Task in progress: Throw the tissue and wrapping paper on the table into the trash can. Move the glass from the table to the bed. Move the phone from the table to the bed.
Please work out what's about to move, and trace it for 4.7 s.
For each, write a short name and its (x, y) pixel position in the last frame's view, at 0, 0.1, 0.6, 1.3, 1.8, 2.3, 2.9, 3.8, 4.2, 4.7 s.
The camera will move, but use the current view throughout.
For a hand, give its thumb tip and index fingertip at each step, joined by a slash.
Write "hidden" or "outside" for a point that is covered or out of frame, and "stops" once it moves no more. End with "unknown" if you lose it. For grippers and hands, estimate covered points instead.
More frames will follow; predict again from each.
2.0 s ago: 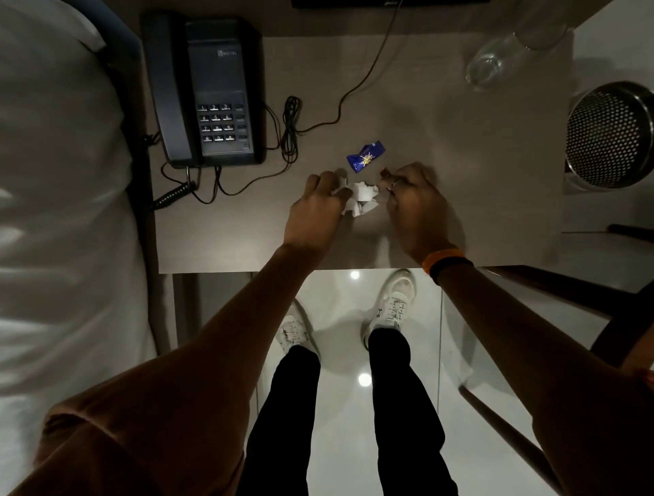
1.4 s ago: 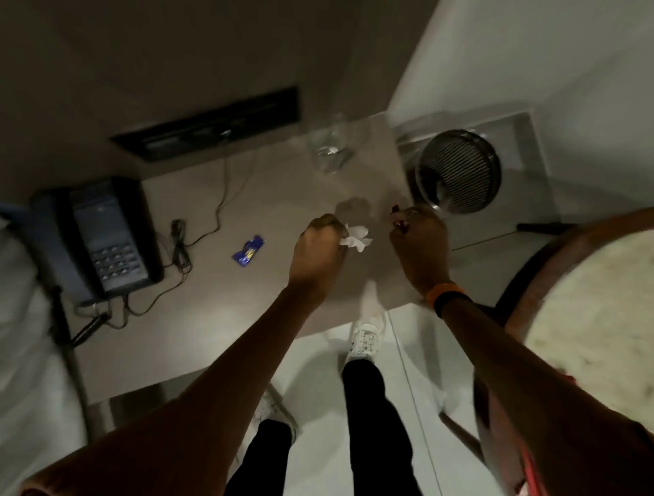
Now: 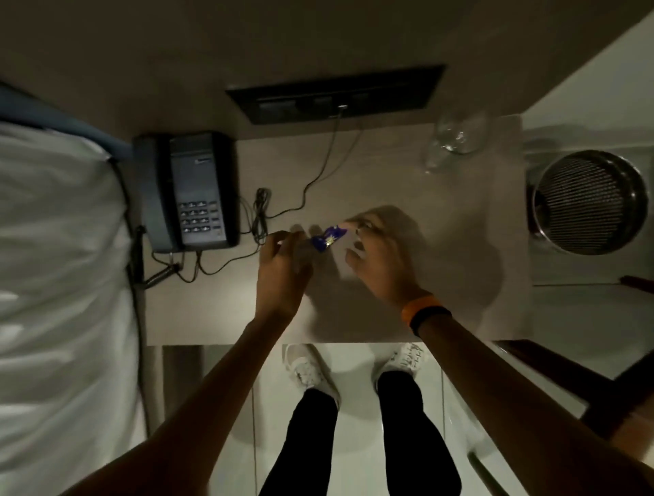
blue candy wrapper: (328, 238) (324, 239) (438, 245) hidden hidden hidden hidden hidden hidden hidden
clear drinking glass: (455, 140) (455, 140) (455, 140) (455, 140) (454, 146) (325, 236) outside outside stops
left hand: (307, 265)/(303, 238) (306, 264)/(307, 241) (399, 255)/(403, 243) (450, 227)/(444, 200) (378, 244)/(338, 198) (283, 312)/(241, 279) outside outside (89, 393)/(75, 363) (169, 222)/(143, 194)
right hand: (348, 255)/(341, 229) (335, 251)/(327, 224) (444, 251)/(447, 242) (572, 227)/(576, 218) (421, 172)/(463, 130) (301, 273)/(314, 226) outside outside (139, 329)/(125, 286) (211, 206)/(236, 188)

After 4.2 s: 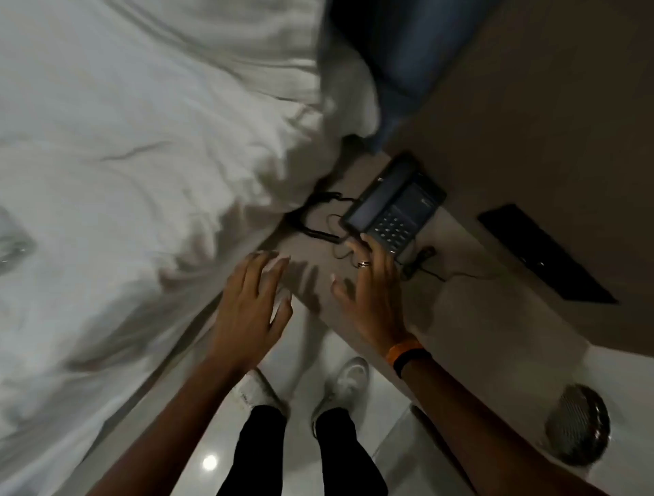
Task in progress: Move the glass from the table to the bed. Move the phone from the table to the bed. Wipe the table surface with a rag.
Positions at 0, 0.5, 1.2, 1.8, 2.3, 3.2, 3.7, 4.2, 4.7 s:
black corded desk phone: (394, 206) (398, 206) (315, 197) (136, 113) (120, 115) stops
red cleaning rag: outside outside outside outside outside outside outside outside (336, 299)
left hand: (294, 292)/(287, 259) (380, 218)/(376, 183) (303, 245)/(248, 218) (99, 134)/(55, 128) (196, 207)/(159, 164) (471, 427)/(477, 371) outside outside (303, 300)/(310, 280)
right hand: (342, 276)/(358, 243) (405, 231)/(414, 230) (350, 189)/(346, 146) (146, 94)/(132, 56) (227, 188)/(235, 148) (476, 422)/(511, 412) outside outside (332, 312)/(325, 293)

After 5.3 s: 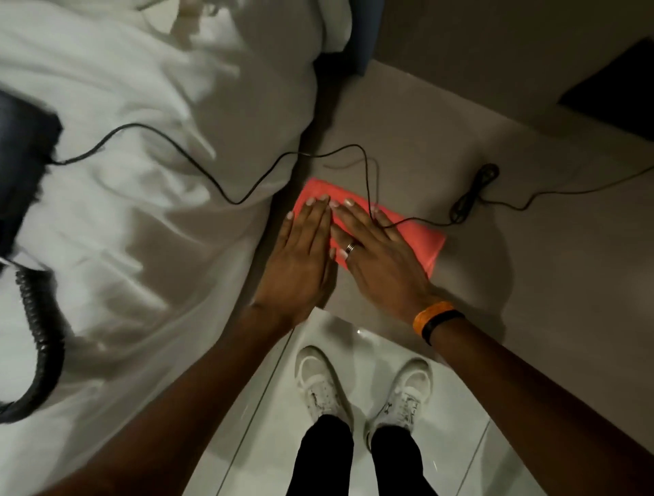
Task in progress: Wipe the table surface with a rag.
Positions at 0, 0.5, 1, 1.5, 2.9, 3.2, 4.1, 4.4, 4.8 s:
red cleaning rag: (368, 227) (445, 108) (502, 141) (438, 285) (611, 178) (596, 219) (640, 286) outside outside
left hand: (334, 251)/(327, 210) (407, 129)/(399, 87) (471, 162)/(458, 133) (383, 316)/(390, 273) (550, 189)/(542, 151) (520, 230)/(526, 194) (548, 292)/(553, 248) (601, 214)/(617, 170) outside
right hand: (346, 250)/(335, 217) (417, 126)/(411, 102) (472, 161)/(471, 139) (407, 315)/(392, 284) (559, 189)/(544, 164) (540, 234)/(529, 207) (597, 284)/(577, 256) (650, 224)/(625, 193) outside

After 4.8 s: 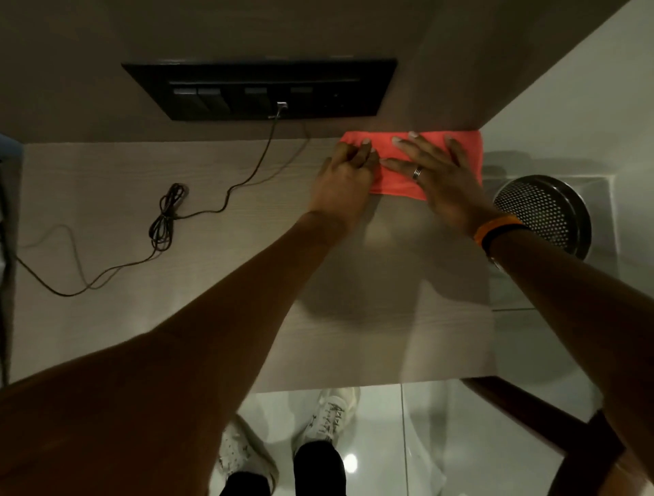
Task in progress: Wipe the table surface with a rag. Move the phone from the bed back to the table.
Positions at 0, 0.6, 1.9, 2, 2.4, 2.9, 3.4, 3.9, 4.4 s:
red cleaning rag: (411, 164) (427, 317) (404, 336) (388, 348) outside outside outside stops
left hand: (360, 178)/(366, 153) (384, 355)/(384, 319) (348, 387)/(362, 351) (347, 389)/(362, 361) outside/(569, 487) outside (522, 456)/(529, 389) outside outside
right hand: (428, 180)/(388, 159) (424, 350)/(406, 317) (415, 367)/(411, 329) (414, 372)/(407, 345) outside outside (539, 485)/(574, 447) outside outside

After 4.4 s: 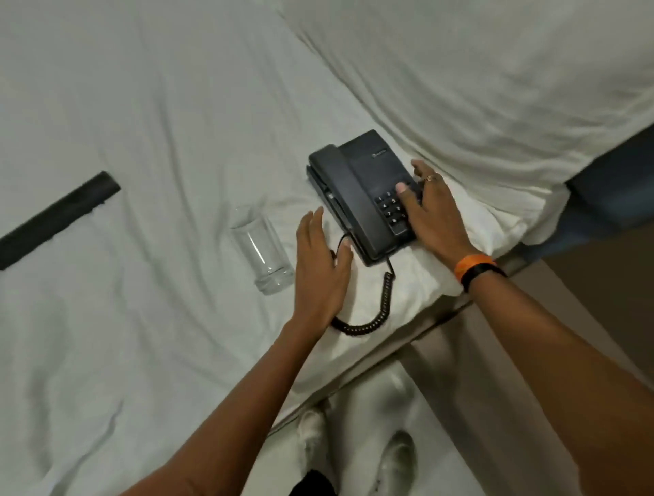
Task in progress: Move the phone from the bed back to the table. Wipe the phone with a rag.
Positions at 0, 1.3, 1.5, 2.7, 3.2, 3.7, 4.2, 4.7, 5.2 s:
black corded desk phone: (365, 194) (580, 375) (572, 372) (547, 320) stops
red cleaning rag: outside outside outside outside outside outside outside (606, 318) (589, 295)
left hand: (346, 238)/(321, 208) (559, 359)/(564, 344) (553, 351)/(558, 335) (584, 382)/(596, 353) outside outside outside (582, 315)/(588, 301) (520, 335)/(573, 278)
right hand: (400, 185)/(410, 163) (594, 410)/(609, 402) (584, 403)/(597, 396) (602, 419)/(615, 410) outside outside outside (621, 352)/(618, 321) (533, 332)/(593, 282)

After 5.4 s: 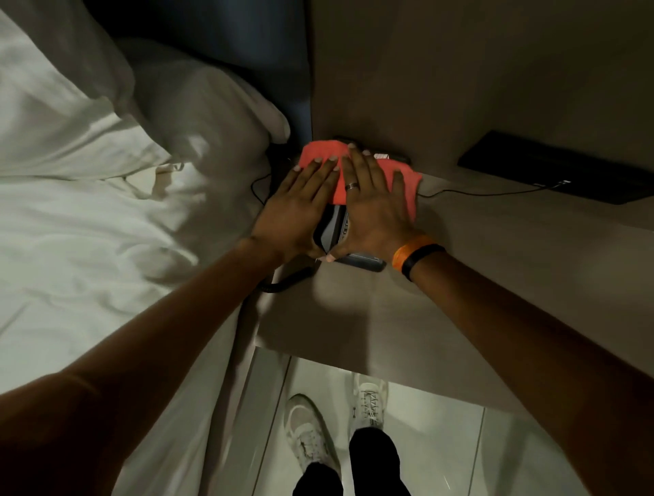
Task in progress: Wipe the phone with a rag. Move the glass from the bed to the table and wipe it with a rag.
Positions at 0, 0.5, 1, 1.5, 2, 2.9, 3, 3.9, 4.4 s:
red cleaning rag: (353, 178) (347, 243) (391, 185) (386, 174) (375, 224) (380, 338) (398, 347) hidden hidden
left hand: (332, 257)/(330, 168) (320, 264)/(319, 242) (362, 203)/(368, 173) (346, 263)/(352, 181) (351, 251)/(349, 229) (368, 327)/(369, 318) (369, 326)/(370, 315) outside outside
right hand: (325, 257)/(349, 156) (343, 268)/(335, 230) (403, 199)/(391, 170) (347, 268)/(369, 170) (360, 272)/(367, 223) (398, 326)/(387, 315) (411, 327)/(393, 307) outside outside

